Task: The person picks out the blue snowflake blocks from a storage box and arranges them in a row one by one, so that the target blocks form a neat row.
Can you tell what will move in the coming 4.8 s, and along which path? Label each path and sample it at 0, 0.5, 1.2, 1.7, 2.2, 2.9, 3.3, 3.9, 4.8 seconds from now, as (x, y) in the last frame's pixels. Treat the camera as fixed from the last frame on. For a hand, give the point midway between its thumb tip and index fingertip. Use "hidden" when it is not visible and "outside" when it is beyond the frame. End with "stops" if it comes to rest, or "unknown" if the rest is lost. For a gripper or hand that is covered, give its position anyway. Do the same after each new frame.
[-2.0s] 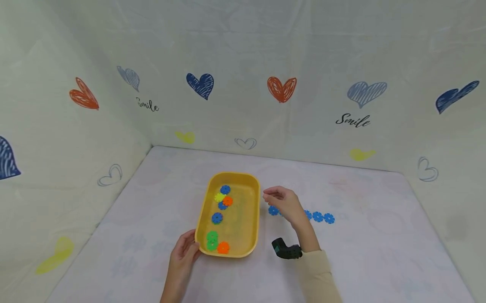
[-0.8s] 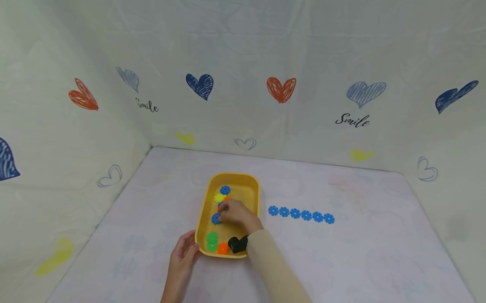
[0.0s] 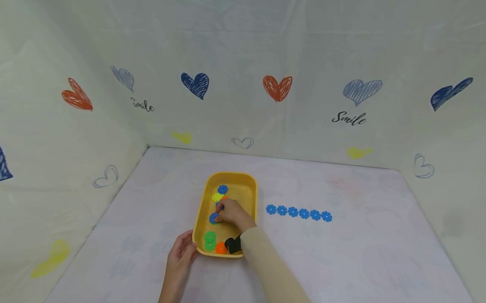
blue snowflake block: (214, 218) (215, 220) (216, 220) (217, 217) (220, 215) (242, 209) (263, 207) (297, 208) (327, 216)
right hand: (212, 219) (215, 223) (216, 221) (218, 220) (220, 217) (243, 212) (265, 209) (299, 211) (331, 220)

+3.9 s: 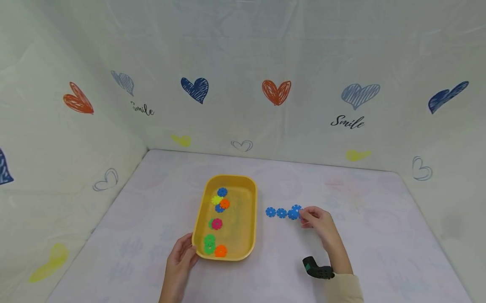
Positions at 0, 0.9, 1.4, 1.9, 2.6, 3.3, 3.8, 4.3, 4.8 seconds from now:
blue snowflake block: (297, 210) (327, 218) (337, 221) stops
right hand: (300, 213) (332, 222) (341, 225) (344, 225) (344, 227) (344, 227) (344, 227) (343, 221) (324, 206)

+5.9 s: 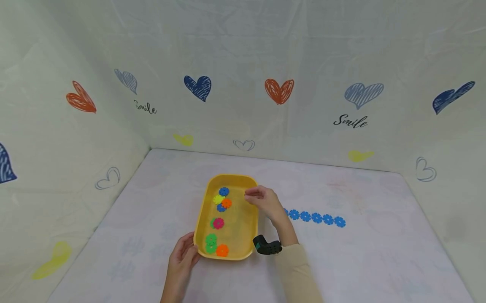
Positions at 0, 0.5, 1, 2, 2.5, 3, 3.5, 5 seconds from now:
blue snowflake block: (221, 208) (221, 208) (221, 208) (221, 208) (222, 208) (223, 209) (222, 210) (266, 208)
right hand: (243, 197) (221, 202) (215, 203) (219, 209) (220, 209) (220, 211) (221, 211) (269, 209)

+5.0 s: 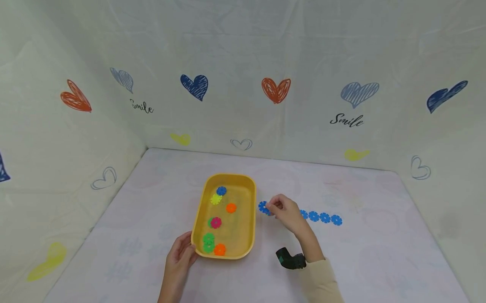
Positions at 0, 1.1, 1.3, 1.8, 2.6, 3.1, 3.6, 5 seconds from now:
blue snowflake block: (264, 207) (321, 216) (329, 217) (344, 221) (349, 221) stops
right hand: (266, 208) (326, 218) (334, 220) (349, 223) (356, 225) (355, 226) (355, 227) (357, 221)

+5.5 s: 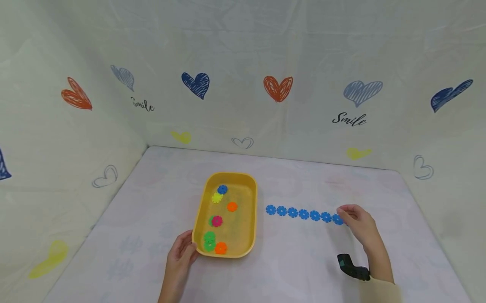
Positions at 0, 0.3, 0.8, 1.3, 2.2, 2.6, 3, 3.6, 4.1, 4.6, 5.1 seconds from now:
blue snowflake block: (222, 189) (222, 189) (222, 189) (222, 189) (222, 189) (223, 190) (222, 189) (222, 190) (222, 194) (220, 200) (221, 205)
right hand: (341, 210) (316, 204) (268, 194) (240, 191) (224, 194) (223, 193) (222, 191) (220, 190) (219, 196) (220, 204) (224, 205)

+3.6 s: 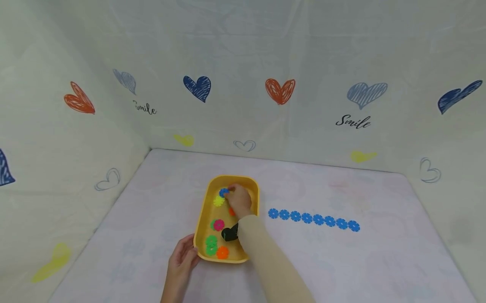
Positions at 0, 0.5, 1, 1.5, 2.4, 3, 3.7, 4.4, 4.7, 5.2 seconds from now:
blue snowflake block: (224, 193) (223, 198) (222, 204) (223, 209) (233, 203) (261, 209) (298, 211) (335, 217) (347, 221) (363, 225)
right hand: (222, 193) (221, 199) (222, 207) (226, 208) (236, 206) (265, 211) (303, 215) (341, 223) (354, 226) (371, 229)

